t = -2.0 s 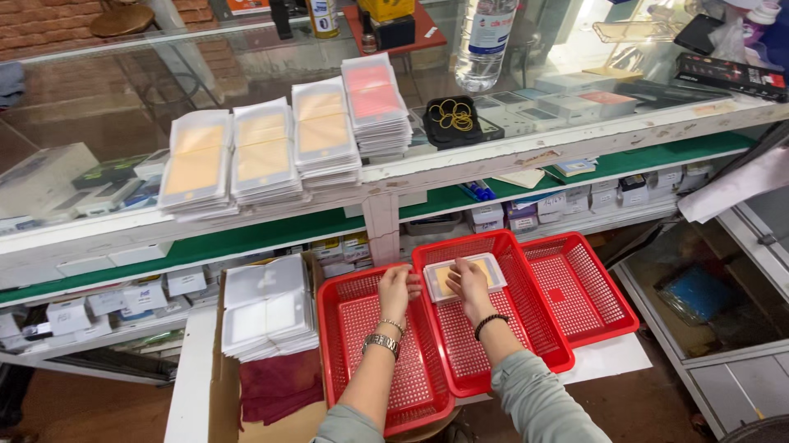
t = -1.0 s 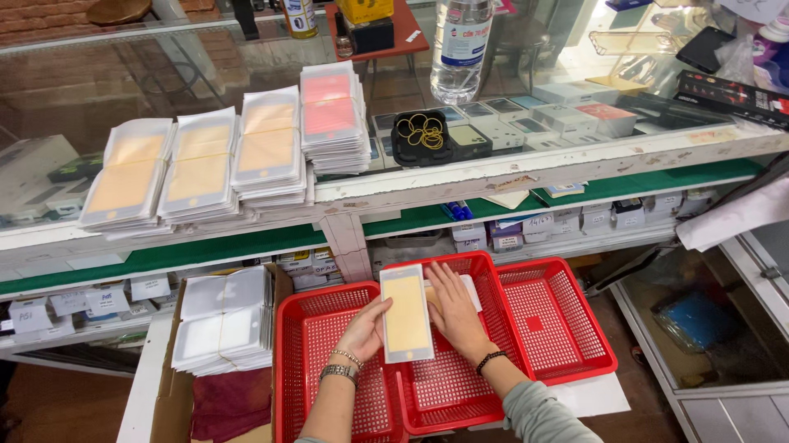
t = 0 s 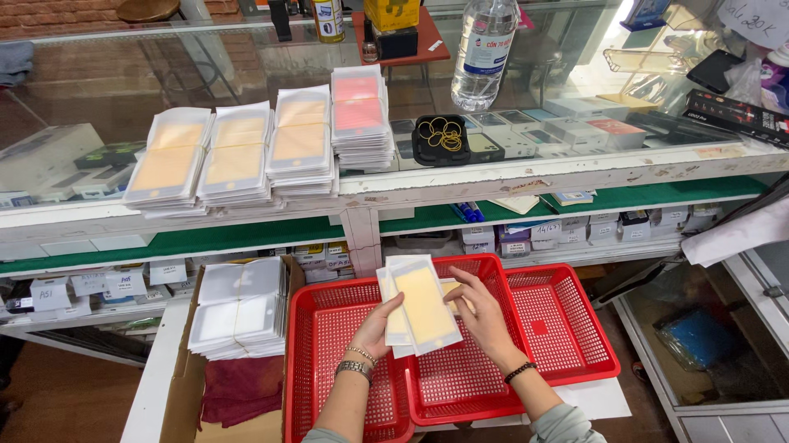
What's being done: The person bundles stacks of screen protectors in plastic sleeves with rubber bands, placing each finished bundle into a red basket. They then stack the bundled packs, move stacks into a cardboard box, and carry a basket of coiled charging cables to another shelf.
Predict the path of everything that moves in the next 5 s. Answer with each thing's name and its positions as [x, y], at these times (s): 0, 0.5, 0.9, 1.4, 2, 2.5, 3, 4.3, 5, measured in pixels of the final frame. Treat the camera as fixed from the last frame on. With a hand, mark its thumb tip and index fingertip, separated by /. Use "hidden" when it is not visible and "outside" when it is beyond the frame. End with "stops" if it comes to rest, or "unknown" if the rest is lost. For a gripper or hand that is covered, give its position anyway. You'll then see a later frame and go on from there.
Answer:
stack of sleeved screen protectors, peach top: [417, 305] [389, 303] [378, 314] [385, 328] [380, 336] [390, 334] [392, 332] [442, 319] [448, 337]
left hand: [400, 294]/[415, 294] [372, 292]/[393, 292] [373, 303]/[390, 295] [350, 295]/[387, 293] [362, 302]/[386, 301] [382, 317]/[405, 312] [354, 297]/[387, 296] [440, 318]/[424, 296] [445, 343]/[427, 316]
right hand: [453, 300]/[446, 298] [445, 289]/[447, 271] [451, 310]/[440, 281] [434, 307]/[412, 293] [462, 309]/[445, 290] [444, 321]/[444, 287] [435, 305]/[418, 287] [449, 322]/[452, 301] [477, 337]/[471, 316]

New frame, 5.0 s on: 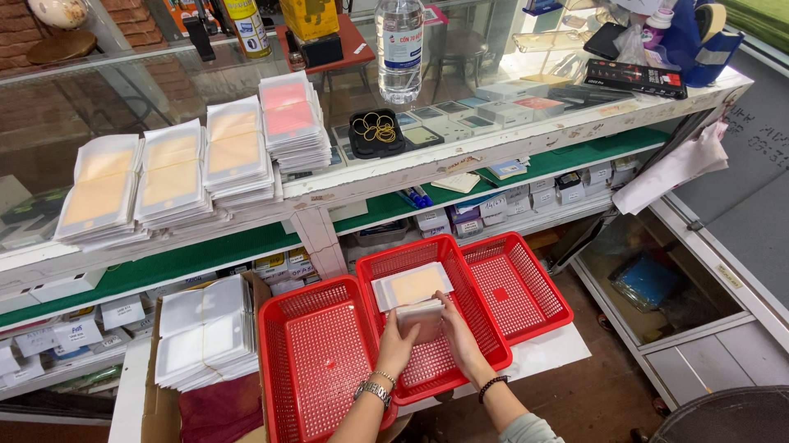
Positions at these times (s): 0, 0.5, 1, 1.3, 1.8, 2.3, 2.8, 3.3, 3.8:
stack of sleeved screen protectors, peach top: [420, 317] [397, 304] [333, 314] [340, 315] [349, 311] [355, 313] [348, 308] [334, 307] [353, 306]
left hand: [419, 324]/[398, 303] [388, 291]/[390, 288] [310, 300]/[341, 291] [314, 294]/[347, 287] [320, 289]/[361, 283] [322, 290]/[359, 285] [328, 291]/[359, 281] [305, 287]/[344, 280] [324, 286]/[361, 281]
right hand: [446, 311]/[439, 295] [411, 307]/[406, 302] [422, 300]/[410, 279] [427, 287]/[414, 274] [422, 279]/[407, 264] [407, 284]/[390, 272] [399, 284]/[380, 270] [422, 303]/[410, 285] [414, 263]/[406, 248]

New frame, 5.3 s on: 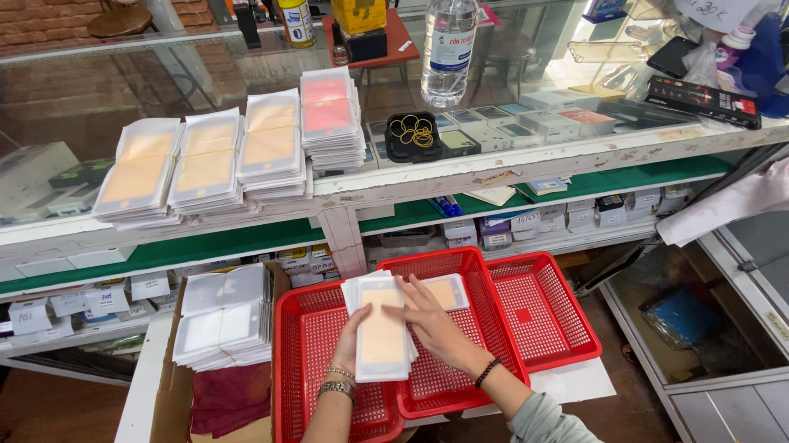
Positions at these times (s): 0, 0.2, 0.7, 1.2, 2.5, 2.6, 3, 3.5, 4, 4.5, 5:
stack of sleeved screen protectors, peach top: [381, 326] [396, 323] [429, 328] [455, 324] [433, 299] [414, 298] [376, 263] [388, 246] [379, 250] [365, 287] [339, 294]
yellow rubber band: hidden hidden hidden hidden hidden hidden hidden [417, 133] [403, 222] [403, 259] [348, 281]
left hand: [368, 304]/[386, 303] [387, 307]/[403, 307] [409, 292]/[412, 286] [436, 324]/[411, 280] [425, 287]/[423, 276] [416, 287]/[422, 284] [374, 255]/[383, 255] [386, 236]/[395, 240] [371, 243]/[387, 241] [362, 280]/[375, 277] [338, 286]/[347, 282]
right hand: [407, 319]/[382, 307] [406, 317]/[404, 302] [431, 323]/[435, 311] [474, 327]/[476, 308] [448, 304]/[441, 297] [428, 299]/[421, 291] [435, 170]/[432, 162] [428, 134]/[424, 130] [401, 228]/[403, 212] [447, 230]/[415, 241] [357, 273]/[356, 279]

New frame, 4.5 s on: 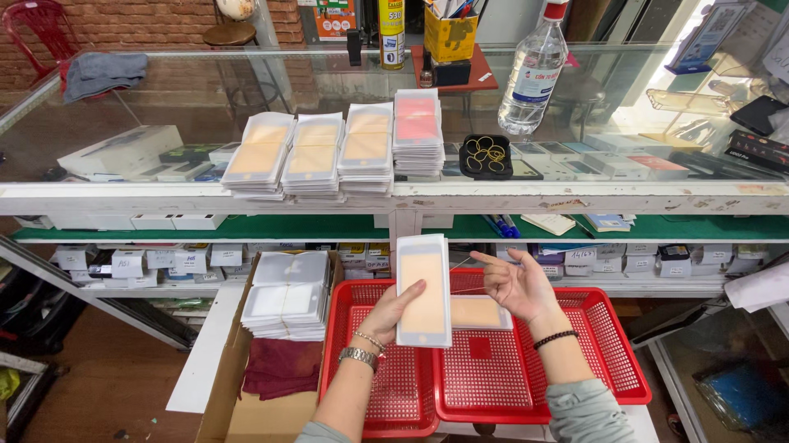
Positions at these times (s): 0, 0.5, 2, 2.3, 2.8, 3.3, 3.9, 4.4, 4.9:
stack of sleeved screen protectors, peach top: [423, 290] [395, 293] [358, 145] stops
stack of sleeved screen protectors, yellow top: [477, 313] [477, 313] [477, 313] [487, 297] [456, 288] [437, 297] [430, 298] [441, 296] [430, 296]
yellow rubber band: [461, 271] [409, 281] [358, 141] stops
left hand: [422, 283]/[431, 283] [397, 285]/[404, 284] [442, 299]/[444, 297] [431, 308]/[435, 310] [425, 292]/[436, 284] [406, 290]/[423, 292] [401, 298]/[418, 300] [425, 298]/[441, 307] [414, 291]/[432, 300]
right hand: [509, 250]/[475, 256] [421, 274]/[416, 281] [477, 327]/[472, 298] [482, 334]/[473, 310] [470, 317]/[468, 293] [476, 316]/[475, 301] [486, 337]/[476, 313] [457, 310]/[455, 298] [479, 320]/[481, 317]

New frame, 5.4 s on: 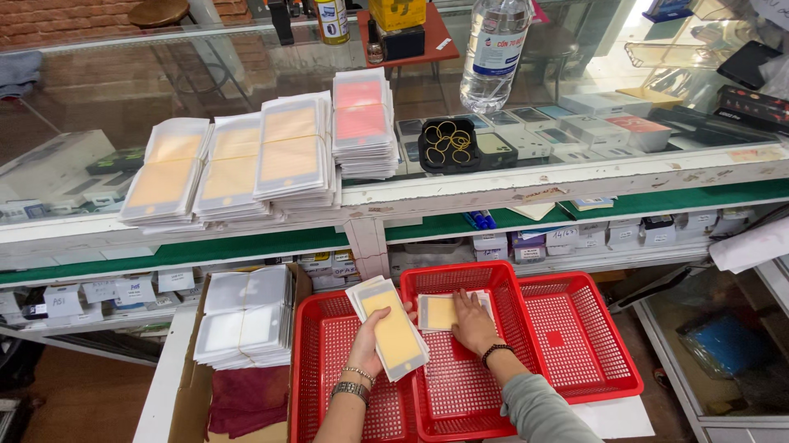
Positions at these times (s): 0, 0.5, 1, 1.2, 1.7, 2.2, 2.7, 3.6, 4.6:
stack of sleeved screen protectors, yellow top: [388, 327] [401, 326] [386, 328] [392, 328] [382, 329] [384, 329] [399, 328] [389, 336] [472, 339]
left hand: [387, 307]/[404, 302] [392, 300]/[409, 302] [385, 308]/[395, 303] [388, 298]/[403, 299] [376, 306]/[389, 300] [378, 306]/[390, 300] [395, 299]/[418, 306] [376, 303]/[395, 303] [466, 345]/[468, 315]
right hand: [452, 316]/[454, 288] [420, 327]/[418, 313] [468, 327]/[456, 303] [454, 315]/[451, 297] [457, 331]/[456, 300] [464, 336]/[453, 310] [414, 329]/[410, 316] [465, 318]/[464, 308] [494, 331]/[498, 307]

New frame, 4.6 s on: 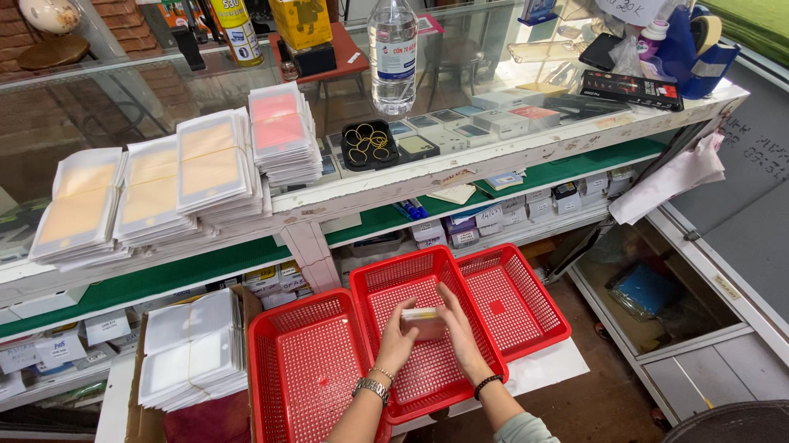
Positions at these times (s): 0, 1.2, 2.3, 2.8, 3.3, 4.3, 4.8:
stack of sleeved screen protectors, yellow top: [423, 321] [402, 285] [343, 268] [345, 293] [358, 328] [322, 323] [352, 276]
yellow rubber band: hidden hidden [352, 138] [364, 266] [380, 266] [322, 323] [352, 276]
left hand: [419, 329]/[417, 300] [390, 266]/[390, 262] [340, 265]/[350, 260] [336, 291]/[350, 282] [358, 327]/[358, 315] [306, 339]/[304, 336] [341, 324]/[346, 320]
right hand: [441, 308]/[442, 287] [413, 287]/[408, 275] [352, 145]/[358, 148] [359, 272]/[356, 280] [406, 218]/[383, 248] [335, 326]/[337, 311] [370, 284]/[373, 269]

